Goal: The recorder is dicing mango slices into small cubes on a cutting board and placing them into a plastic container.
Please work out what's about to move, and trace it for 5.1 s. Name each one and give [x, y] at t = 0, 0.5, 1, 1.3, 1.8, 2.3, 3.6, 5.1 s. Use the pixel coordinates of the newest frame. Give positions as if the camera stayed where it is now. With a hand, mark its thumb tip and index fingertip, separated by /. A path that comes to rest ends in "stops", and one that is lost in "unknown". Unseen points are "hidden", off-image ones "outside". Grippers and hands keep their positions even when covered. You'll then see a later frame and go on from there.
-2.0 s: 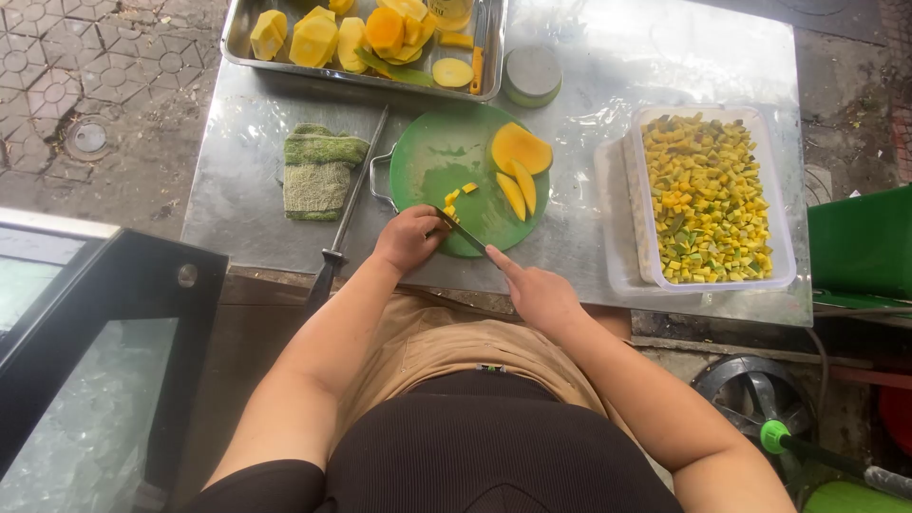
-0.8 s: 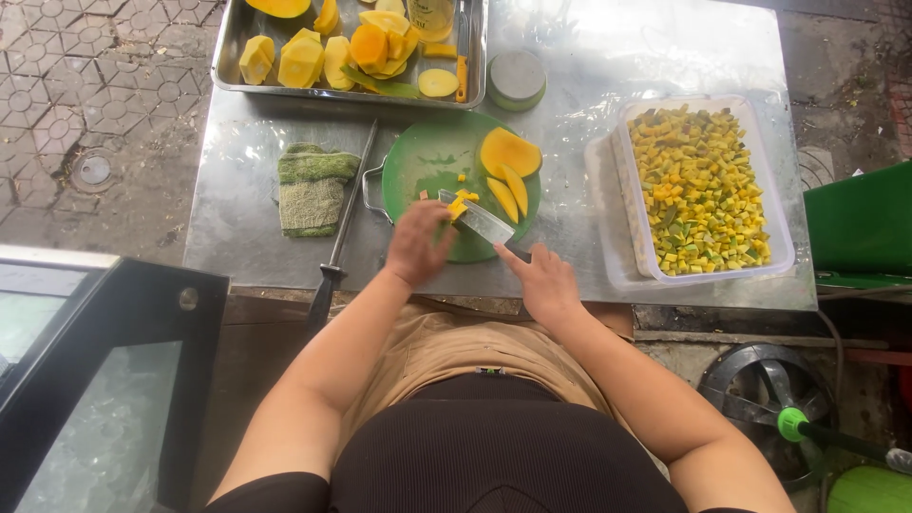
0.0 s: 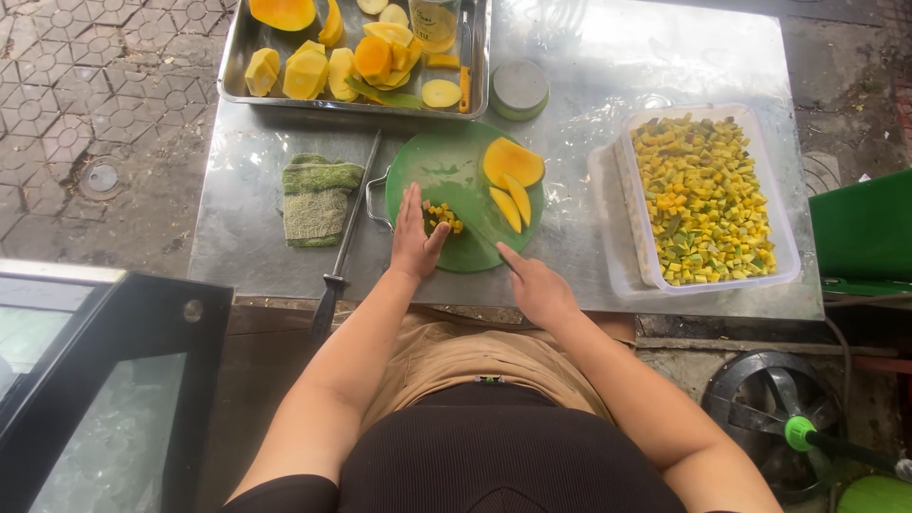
black-handled kitchen knife: [492, 239] [464, 261] [530, 234] [641, 229] [676, 255] [666, 280] [494, 252] [492, 242]
bunch of small mango cubes: [443, 218] [441, 220] [519, 186] [642, 169] hidden hidden hidden hidden
short mango slice: [506, 208] [506, 208] [506, 208] [506, 208] [506, 208] [505, 214] [470, 237] [472, 232]
left hand: [449, 226]/[415, 185] [459, 213]/[448, 194] [536, 180]/[541, 174] [650, 161]/[651, 157] [582, 145]/[578, 139] [491, 226]/[499, 206] [460, 244]/[458, 235] [463, 239]/[487, 210]
right hand: [514, 277]/[502, 243] [476, 283]/[473, 255] [532, 263]/[537, 234] [636, 263]/[647, 243] [664, 310]/[676, 275] [657, 336]/[662, 303] [527, 296]/[512, 260] [520, 276]/[500, 244]

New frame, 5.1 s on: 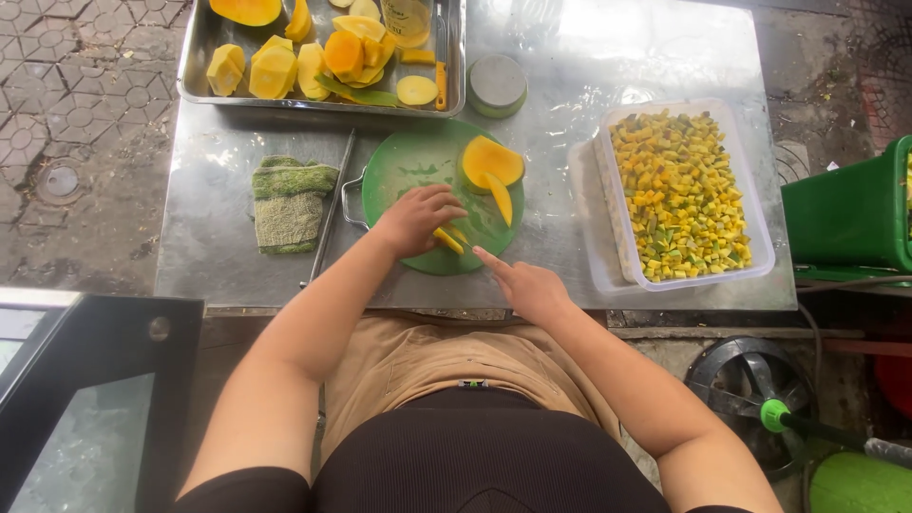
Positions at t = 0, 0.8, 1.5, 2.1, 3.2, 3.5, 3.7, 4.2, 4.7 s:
black-handled kitchen knife: [469, 247] [503, 266] [474, 239] [478, 256] [454, 240] [460, 254] [450, 246] [452, 256] [472, 237]
short mango slice: [447, 238] [450, 230] [447, 235] [444, 238] [439, 239] [438, 233] [439, 228] [438, 228] [450, 217]
left hand: [439, 244]/[463, 213] [447, 236]/[443, 224] [452, 246]/[441, 228] [446, 245]/[442, 234] [440, 253]/[436, 240] [438, 249]/[435, 243] [437, 251]/[437, 244] [430, 252]/[426, 246] [425, 228]/[417, 218]
right hand: [498, 281]/[477, 248] [526, 307]/[515, 267] [498, 278]/[488, 237] [507, 301]/[494, 259] [482, 274]/[470, 232] [492, 297]/[475, 256] [478, 289]/[464, 249] [486, 298]/[468, 258] [508, 281]/[476, 252]

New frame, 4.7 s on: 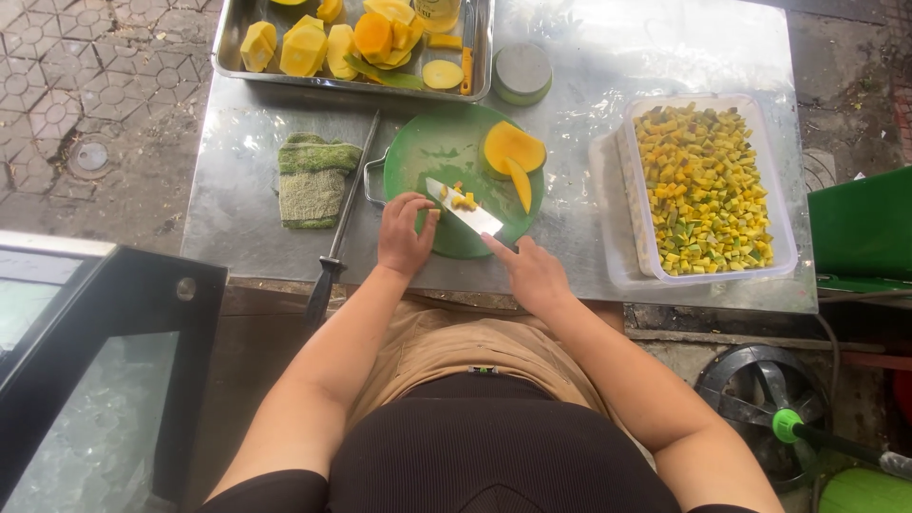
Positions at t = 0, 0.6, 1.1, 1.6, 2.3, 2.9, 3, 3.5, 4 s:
black-handled kitchen knife: [482, 222] [513, 229] [506, 236] [458, 252] [674, 248] [698, 270] [682, 273] [534, 268] [465, 234]
short mango slice: [460, 201] [458, 202] [444, 212] [436, 218] [655, 199] hidden hidden hidden hidden
long mango slice: [520, 185] [520, 185] [520, 185] [520, 185] [520, 185] [520, 185] [522, 188] [466, 223] [444, 231]
left hand: [435, 213]/[428, 203] [468, 244]/[454, 184] [457, 209]/[423, 174] [442, 205]/[444, 193] [654, 185]/[658, 179] [498, 169]/[505, 161] [491, 190]/[512, 171] [450, 222]/[466, 211] [438, 235]/[439, 226]
right hand: [516, 267]/[485, 237] [543, 281]/[528, 248] [522, 273]/[524, 246] [473, 272]/[467, 248] [665, 287]/[675, 263] [674, 318]/[696, 294] [651, 319]/[676, 300] [553, 310]/[559, 264] [496, 267]/[477, 234]

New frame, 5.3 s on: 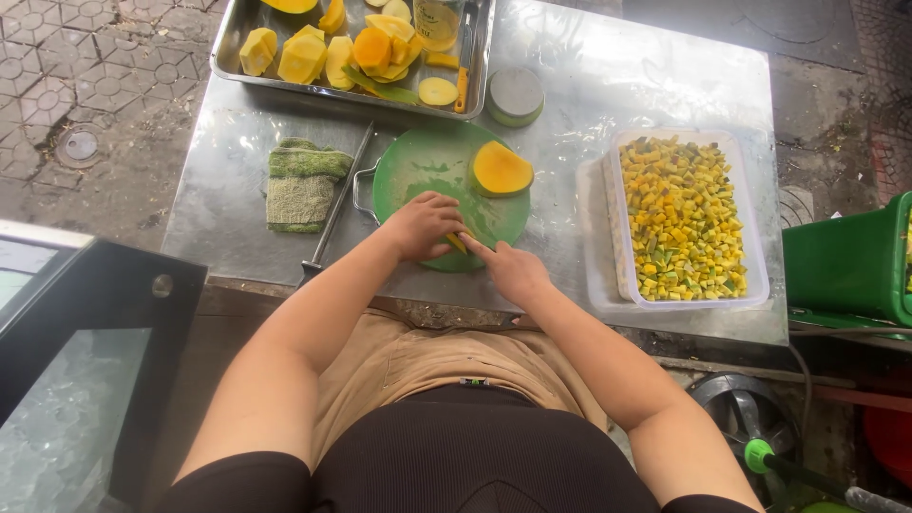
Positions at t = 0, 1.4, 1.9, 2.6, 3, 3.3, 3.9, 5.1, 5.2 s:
black-handled kitchen knife: [469, 238] [486, 250] [477, 253] [469, 248] [465, 247] [455, 253] [447, 252] [508, 250] [493, 249]
long mango slice: [455, 239] [452, 235] [441, 239] [443, 238] [443, 237] [441, 236] [440, 229] [459, 215] [459, 214]
left hand: [445, 250]/[461, 229] [452, 246]/[447, 226] [443, 251]/[438, 234] [440, 256]/[430, 238] [438, 258]/[429, 240] [436, 256]/[428, 245] [430, 253]/[422, 253] [466, 216]/[434, 181] [472, 217]/[446, 184]
right hand: [495, 269]/[463, 235] [512, 292]/[496, 254] [504, 291]/[487, 254] [497, 287]/[481, 247] [493, 281]/[476, 240] [485, 285]/[469, 247] [483, 291]/[464, 251] [524, 281]/[525, 252] [505, 278]/[507, 249]

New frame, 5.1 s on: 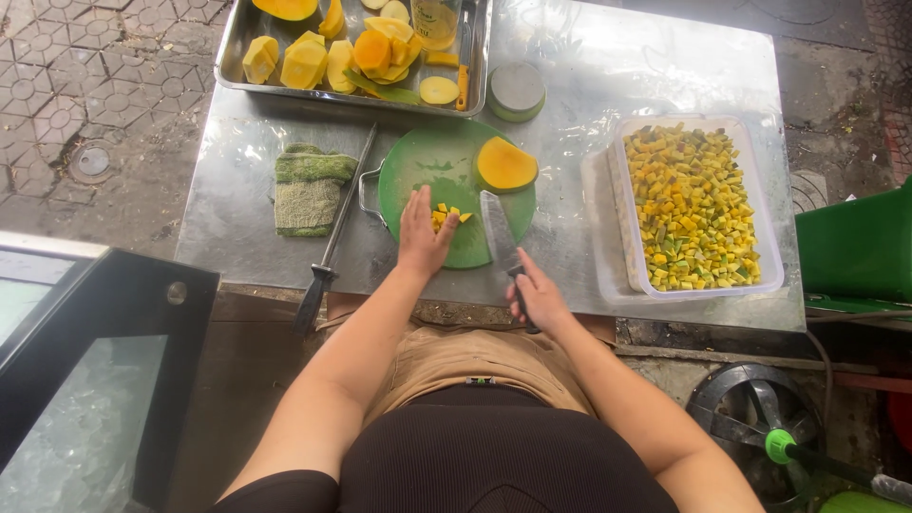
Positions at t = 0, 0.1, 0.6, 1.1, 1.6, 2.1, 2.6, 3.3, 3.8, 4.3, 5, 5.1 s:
black-handled kitchen knife: [503, 248] [487, 248] [463, 249] [636, 263] [655, 291] [651, 285] [644, 312] [649, 316] [639, 246] [674, 201] [680, 197] [653, 199]
long mango slice: [447, 217] [448, 215] [448, 213] [644, 214] hidden hidden hidden hidden hidden hidden hidden hidden
clear plastic container of diced mango: [694, 207] [694, 207] [694, 207] [694, 207] [694, 207] [694, 207] [660, 211] [676, 210] stops
left hand: [457, 217]/[424, 184] [465, 218]/[436, 187] [461, 210]/[460, 201] [648, 215]/[652, 202] [631, 219]/[646, 198] [597, 176]/[595, 142] [560, 206]/[558, 201] [598, 190]/[597, 184] [526, 189]/[527, 178] [440, 253]/[440, 241] [449, 267]/[450, 256] [455, 270]/[457, 260]
right hand: [520, 279]/[520, 249] [501, 277]/[502, 248] [472, 280]/[470, 251] [627, 296]/[644, 273] [649, 324]/[666, 302] [639, 322]/[661, 296] [636, 349]/[655, 324] [640, 350]/[660, 324] [651, 272]/[646, 242] [690, 224]/[682, 194] [683, 237]/[679, 197] [668, 244]/[655, 203]

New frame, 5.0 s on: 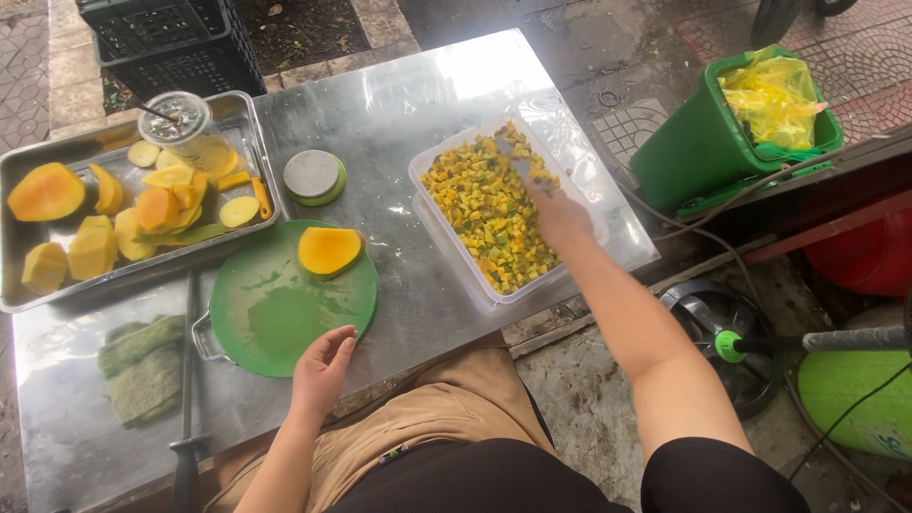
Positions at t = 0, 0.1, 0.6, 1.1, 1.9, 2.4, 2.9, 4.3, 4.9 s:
black-handled kitchen knife: [529, 175] [508, 187] [535, 206] [546, 244] [564, 265] [427, 305] [351, 308] [329, 308] [382, 321]
large mango cheek: [329, 249] [329, 249] [329, 249] [329, 249] [358, 236] [320, 315] [319, 319] [314, 325] [313, 327]
thin mango strip: hidden hidden hidden hidden hidden hidden [331, 296] [333, 276] [333, 276]
left hand: [351, 342]/[352, 330] [357, 342]/[359, 330] [368, 343]/[370, 331] [359, 332]/[361, 319] [378, 263]/[356, 211] [343, 340]/[321, 280] [353, 332]/[325, 305] [351, 334]/[319, 310] [349, 334]/[320, 315]
right hand: [550, 208]/[528, 175] [541, 220]/[513, 190] [548, 229]/[545, 204] [564, 269]/[562, 244] [573, 294]/[583, 263] [451, 329]/[452, 308] [389, 330]/[356, 304] [383, 326]/[338, 302] [432, 346]/[404, 318]

